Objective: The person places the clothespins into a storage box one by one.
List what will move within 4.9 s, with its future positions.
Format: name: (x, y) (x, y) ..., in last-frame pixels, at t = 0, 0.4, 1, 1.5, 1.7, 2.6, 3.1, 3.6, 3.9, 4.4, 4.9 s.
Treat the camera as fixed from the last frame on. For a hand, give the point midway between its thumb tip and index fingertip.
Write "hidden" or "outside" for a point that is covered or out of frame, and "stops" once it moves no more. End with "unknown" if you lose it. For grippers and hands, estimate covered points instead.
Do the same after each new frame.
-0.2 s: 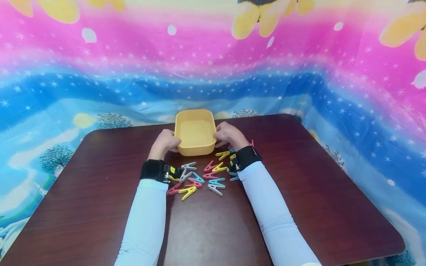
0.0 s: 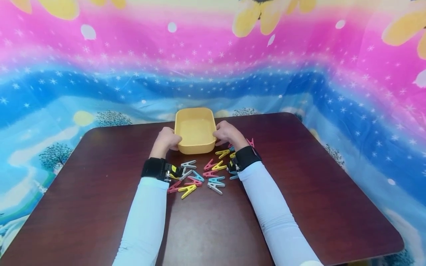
red clothespin: (251, 143) (251, 143) (251, 143) (251, 143) (251, 143) (250, 143) (248, 140) (223, 124) (207, 128) (203, 135) (201, 141)
right hand: (216, 136) (217, 136) (218, 131) (253, 128) (254, 136) (253, 140) (251, 138) (226, 127) (211, 128) (206, 135) (204, 134)

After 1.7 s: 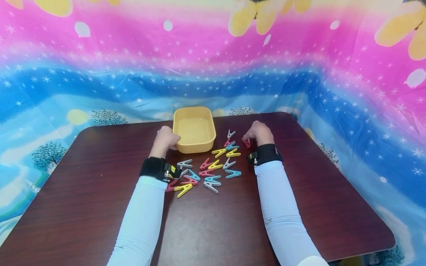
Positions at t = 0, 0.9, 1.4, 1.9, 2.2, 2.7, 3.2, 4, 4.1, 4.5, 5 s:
red clothespin: (247, 143) (246, 142) (244, 139) (220, 123) (204, 127) (199, 134) (197, 140) stops
right hand: (250, 136) (249, 139) (247, 137) (222, 126) (207, 127) (202, 134) (200, 133) (215, 119) (220, 118) (232, 123) (231, 134)

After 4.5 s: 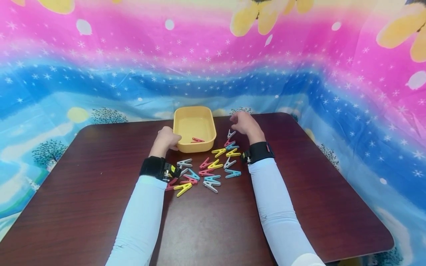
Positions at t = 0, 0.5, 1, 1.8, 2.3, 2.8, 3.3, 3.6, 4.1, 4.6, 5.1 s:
gray clothespin: (231, 134) (231, 134) (235, 136) (233, 135) (234, 133) (218, 118) (202, 127) (208, 137) (211, 133) (208, 134) (205, 135)
right hand: (233, 123) (231, 134) (236, 136) (235, 136) (236, 132) (220, 120) (205, 130) (205, 129) (212, 124) (211, 128) (213, 133)

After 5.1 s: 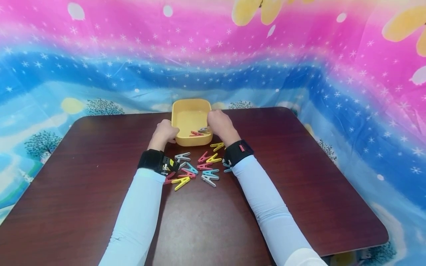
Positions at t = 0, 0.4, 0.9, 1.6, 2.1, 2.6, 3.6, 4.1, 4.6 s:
red clothespin: (226, 138) (226, 138) (226, 138) (226, 138) (228, 132) (227, 131) (228, 122) (208, 112) (190, 125)
right hand: (212, 127) (212, 122) (228, 121) (228, 133) (229, 132) (229, 131) (231, 124) (210, 114) (193, 127)

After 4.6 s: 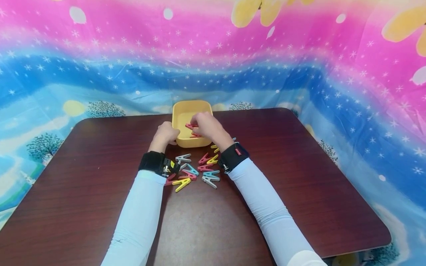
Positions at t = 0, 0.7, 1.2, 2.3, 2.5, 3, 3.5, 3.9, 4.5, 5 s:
red clothespin: (190, 126) (187, 132) (188, 137) stops
right hand: (193, 129) (189, 133) (192, 130) (229, 128) (229, 133) (229, 140) stops

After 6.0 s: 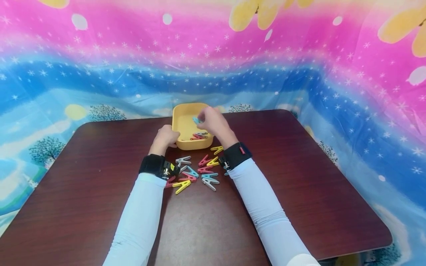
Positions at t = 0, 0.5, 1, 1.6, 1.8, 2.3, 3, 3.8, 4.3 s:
blue clothespin: (197, 120) (191, 131) (186, 138) stops
yellow clothespin: (231, 150) (231, 150) (231, 150) (231, 150) (231, 150) (231, 150) (230, 148) (229, 140) (228, 139)
right hand: (199, 123) (192, 132) (194, 127) (210, 122) (214, 124) (230, 139) (235, 147) (230, 138) (231, 140)

